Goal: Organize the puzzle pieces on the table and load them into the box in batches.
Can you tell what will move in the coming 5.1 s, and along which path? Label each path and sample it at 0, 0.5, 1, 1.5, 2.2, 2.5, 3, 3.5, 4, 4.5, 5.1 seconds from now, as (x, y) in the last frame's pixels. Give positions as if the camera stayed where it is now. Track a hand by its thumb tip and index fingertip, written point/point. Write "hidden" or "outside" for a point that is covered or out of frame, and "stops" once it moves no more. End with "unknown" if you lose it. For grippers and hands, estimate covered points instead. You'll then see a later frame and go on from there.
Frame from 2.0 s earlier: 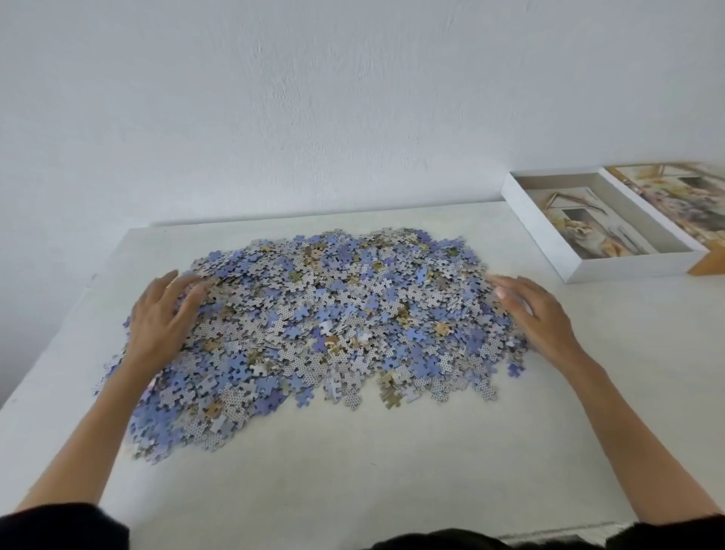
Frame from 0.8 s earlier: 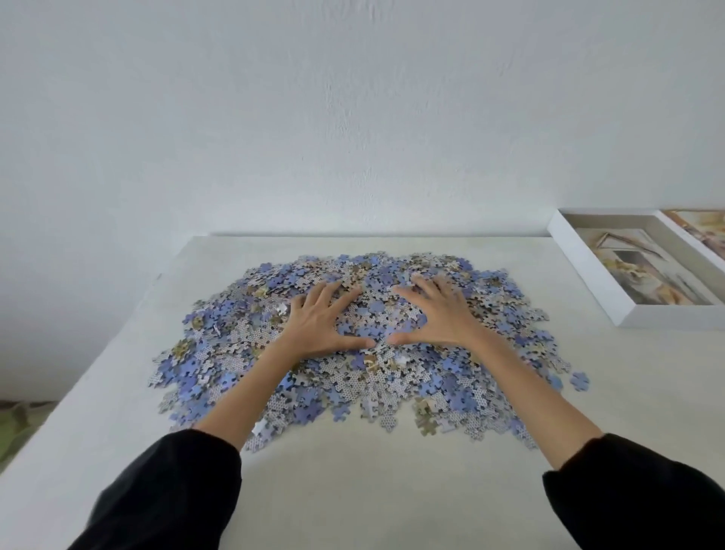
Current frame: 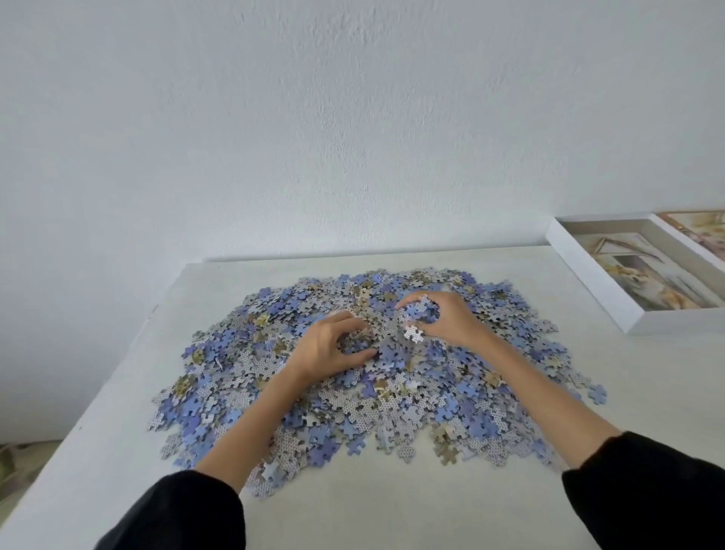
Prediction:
handful of puzzle pieces: (355, 340) (357, 323) (474, 303) (659, 254) (646, 296) (646, 296) hidden hidden hidden hidden hidden
handful of puzzle pieces: (420, 313) (436, 294) (527, 240) (676, 186) (643, 243) (643, 243) hidden hidden hidden hidden hidden
handful of puzzle pieces: hidden hidden hidden hidden hidden hidden hidden hidden hidden (309, 337) (363, 309)
handful of puzzle pieces: hidden hidden hidden hidden hidden hidden hidden hidden hidden (379, 323) (435, 273)
left hand: (378, 350)/(370, 332) (388, 333)/(396, 311) (510, 308)/(515, 293) (691, 261)/(699, 248) (686, 265)/(679, 265) (686, 273)/(683, 274) (536, 281)/(526, 282) (325, 327)/(302, 291) (311, 371)/(304, 302) (328, 348)/(329, 325) (390, 320)/(392, 293)
right hand: (408, 329)/(396, 307) (411, 305)/(404, 290) (498, 252)/(492, 241) (644, 198)/(642, 187) (620, 218)/(616, 219) (626, 212)/(618, 210) (523, 236)/(514, 231) (387, 335)/(379, 288) (354, 379)/(349, 322) (364, 339)/(360, 323) (409, 287)/(406, 269)

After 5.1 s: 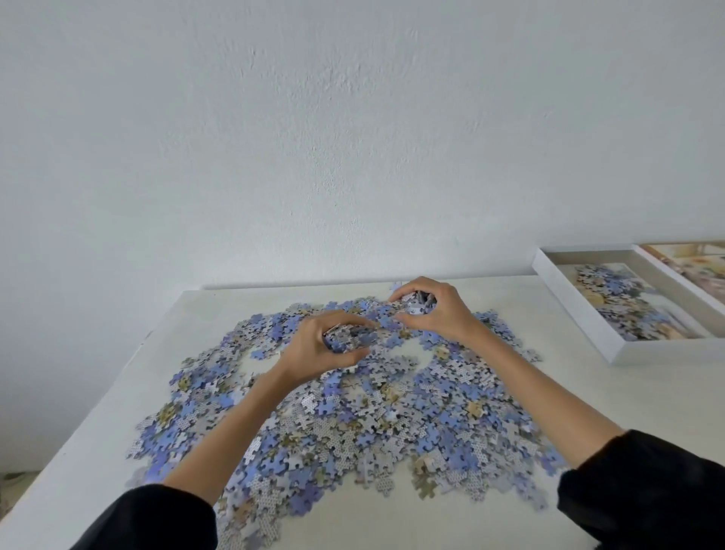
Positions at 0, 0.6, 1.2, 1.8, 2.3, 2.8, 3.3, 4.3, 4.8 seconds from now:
handful of puzzle pieces: (346, 338) (467, 320) (630, 288) (636, 317) hidden hidden hidden hidden hidden
handful of puzzle pieces: (417, 303) (511, 275) (637, 236) (625, 264) hidden hidden hidden hidden hidden
left hand: (372, 349)/(375, 322) (500, 332)/(503, 307) (662, 303)/(667, 280) (662, 325)/(654, 306) (652, 303)/(653, 301) (622, 293)/(632, 292) (453, 314)/(462, 310) (251, 336)/(238, 326) (262, 327)/(247, 320)
right hand: (393, 316)/(389, 299) (483, 286)/(486, 274) (610, 247)/(609, 237) (606, 272)/(601, 266) (607, 271)/(606, 248) (595, 259)/(587, 241) (486, 293)/(478, 271) (432, 322)/(434, 307) (431, 322)/(432, 307)

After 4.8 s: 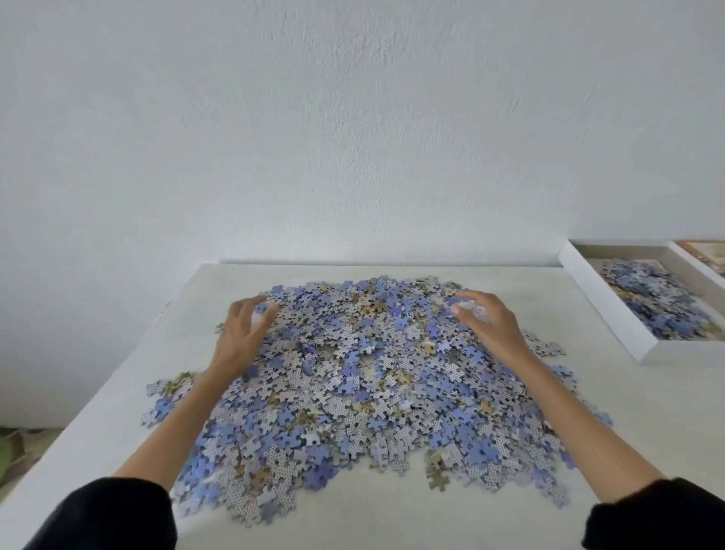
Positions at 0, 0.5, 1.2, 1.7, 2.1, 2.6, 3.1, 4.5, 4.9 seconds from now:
pile of puzzle pieces: (368, 386) (366, 385) (373, 396) (373, 400) (365, 399) (365, 402) (365, 373) stops
handful of puzzle pieces: hidden hidden hidden hidden hidden hidden (326, 322) (568, 270) (687, 275)
handful of puzzle pieces: hidden hidden hidden hidden hidden hidden (397, 307) (625, 247) (685, 245)
left hand: (281, 302)/(265, 295) (278, 301)/(272, 289) (308, 269)/(317, 274) (337, 275)/(344, 276) (348, 309)/(352, 278) (342, 357)/(354, 303) (338, 334)/(343, 319) (599, 279)/(597, 271) (718, 292)/outside
right hand: (452, 308)/(453, 293) (459, 294)/(456, 282) (411, 280)/(405, 272) (378, 295)/(373, 283) (366, 311)/(358, 281) (376, 346)/(364, 299) (383, 322)/(379, 307) (598, 260)/(599, 245) (664, 258)/(662, 245)

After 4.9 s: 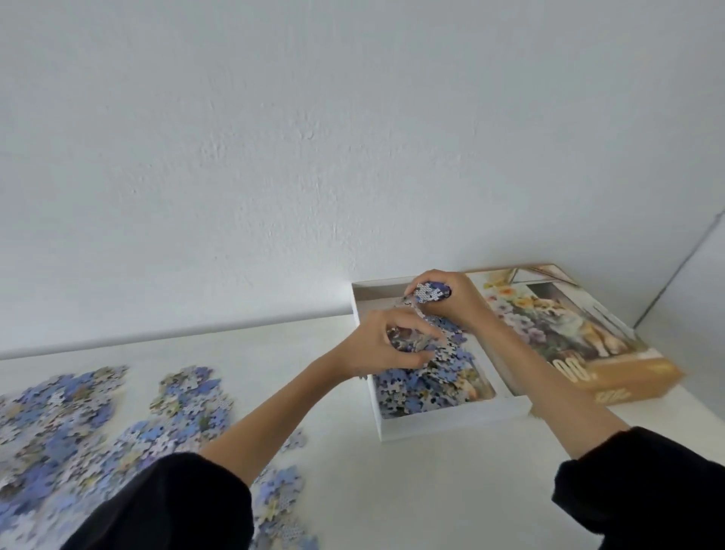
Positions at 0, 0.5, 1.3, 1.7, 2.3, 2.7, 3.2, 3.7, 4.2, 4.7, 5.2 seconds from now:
pile of puzzle pieces: (125, 454) (125, 454) (125, 454) (125, 454) (99, 511) (72, 532) (32, 547) (25, 549) stops
handful of puzzle pieces: hidden hidden hidden hidden hidden hidden hidden outside outside outside (44, 465)
handful of puzzle pieces: hidden hidden hidden hidden hidden hidden hidden outside (10, 525) (43, 468) (189, 385)
left hand: (433, 356)/(443, 338) (444, 354)/(442, 351) (249, 375)/(264, 376) outside/(48, 496) outside outside outside outside outside outside (90, 467)/(109, 424)
right hand: (415, 307)/(407, 295) (410, 295)/(407, 297) (288, 331)/(282, 329) (106, 493)/(103, 474) outside/(248, 488) outside/(192, 482) outside outside outside (28, 477)/outside (173, 401)/(144, 383)

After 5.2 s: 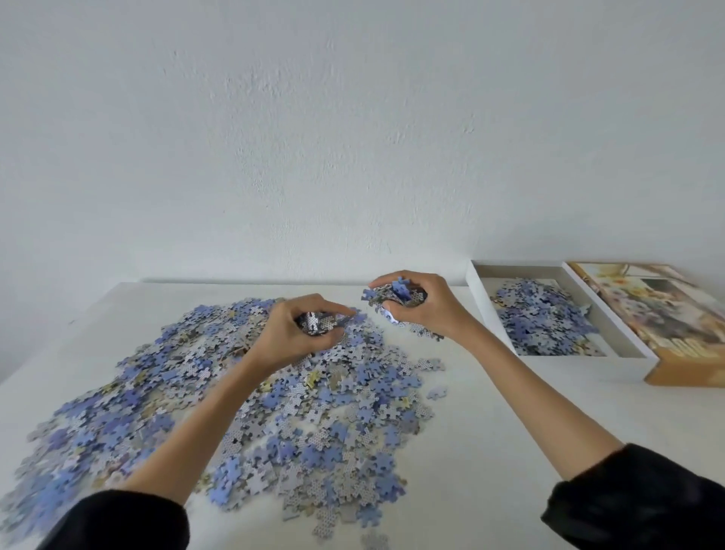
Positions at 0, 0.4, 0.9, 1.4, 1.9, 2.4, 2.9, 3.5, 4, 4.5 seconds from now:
pile of puzzle pieces: (238, 408) (238, 408) (238, 408) (238, 408) (238, 408) (238, 408) (238, 408) (251, 409) (242, 410) (256, 406)
handful of puzzle pieces: (321, 323) (438, 301) (548, 302) hidden hidden hidden hidden hidden hidden hidden
handful of puzzle pieces: (398, 294) (502, 272) (556, 271) hidden hidden hidden hidden hidden hidden hidden
left hand: (347, 329)/(355, 307) (461, 308)/(467, 293) (569, 314)/(576, 305) (577, 326)/(572, 324) (556, 327)/(565, 322) (465, 310)/(475, 310) (271, 364)/(283, 355) (159, 345)/(159, 332) (201, 377)/(218, 318) (230, 404)/(265, 348)
right hand: (383, 305)/(372, 286) (487, 280)/(480, 263) (543, 277)/(536, 264) (551, 277)/(541, 271) (554, 285)/(541, 278) (500, 291)/(488, 281) (430, 375)/(431, 359) (369, 366)/(385, 345) (293, 382)/(335, 325) (288, 406)/(299, 354)

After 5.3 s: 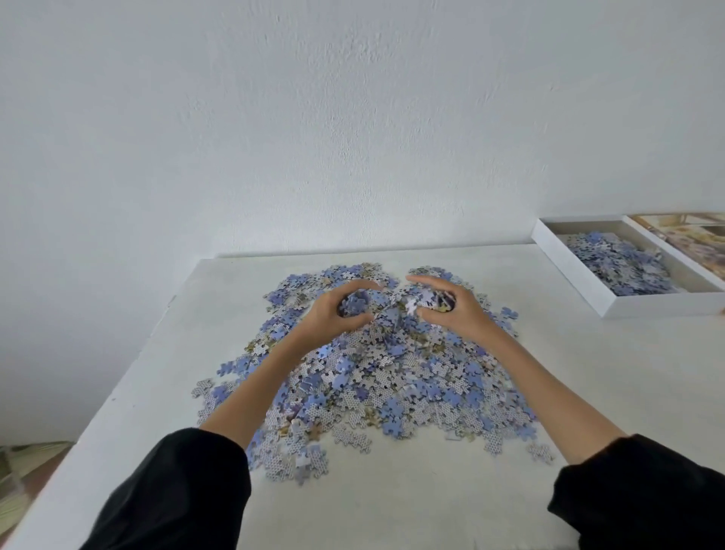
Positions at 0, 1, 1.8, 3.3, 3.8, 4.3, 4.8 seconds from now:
handful of puzzle pieces: (357, 304) (362, 287) (525, 229) hidden hidden hidden hidden
handful of puzzle pieces: (431, 299) (435, 278) (599, 203) hidden hidden hidden hidden
left hand: (372, 314)/(380, 291) (380, 299)/(387, 284) (545, 240)/(547, 227) (644, 276)/(645, 273) (637, 247)/(646, 246) (537, 251)/(538, 249) (384, 319)/(377, 302)
right hand: (413, 312)/(407, 277) (413, 289)/(406, 273) (573, 213)/(568, 199) (608, 241)/(602, 234) (619, 222)/(613, 216) (534, 224)/(529, 218) (403, 299)/(396, 282)

